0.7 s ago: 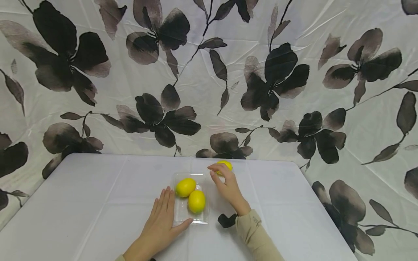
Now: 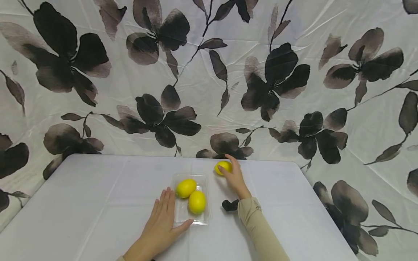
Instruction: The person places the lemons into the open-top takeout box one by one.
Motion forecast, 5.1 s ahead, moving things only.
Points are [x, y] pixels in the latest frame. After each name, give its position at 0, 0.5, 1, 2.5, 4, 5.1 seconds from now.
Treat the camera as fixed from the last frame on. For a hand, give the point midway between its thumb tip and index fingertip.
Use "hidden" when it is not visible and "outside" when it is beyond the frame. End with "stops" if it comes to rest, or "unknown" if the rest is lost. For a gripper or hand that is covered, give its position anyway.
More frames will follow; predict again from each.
yellow lemon: [223, 168] [223, 169] [225, 174] [225, 186] [219, 182] [187, 205]
right hand: [216, 160] [215, 166] [216, 172] [216, 183] [207, 179] [176, 205]

